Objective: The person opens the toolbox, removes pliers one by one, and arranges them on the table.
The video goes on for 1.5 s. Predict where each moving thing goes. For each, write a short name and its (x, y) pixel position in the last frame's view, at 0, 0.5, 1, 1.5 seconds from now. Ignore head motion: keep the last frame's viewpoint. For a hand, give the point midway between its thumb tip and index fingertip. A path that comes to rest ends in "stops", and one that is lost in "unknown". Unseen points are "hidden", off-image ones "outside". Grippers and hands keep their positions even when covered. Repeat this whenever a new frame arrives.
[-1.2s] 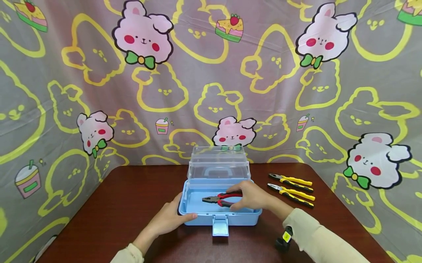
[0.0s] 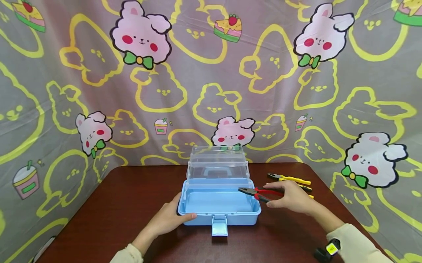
red-and-black pliers: (259, 194) (278, 196) (285, 202) (286, 206)
right hand: (265, 196) (283, 200) (291, 207) (291, 210)

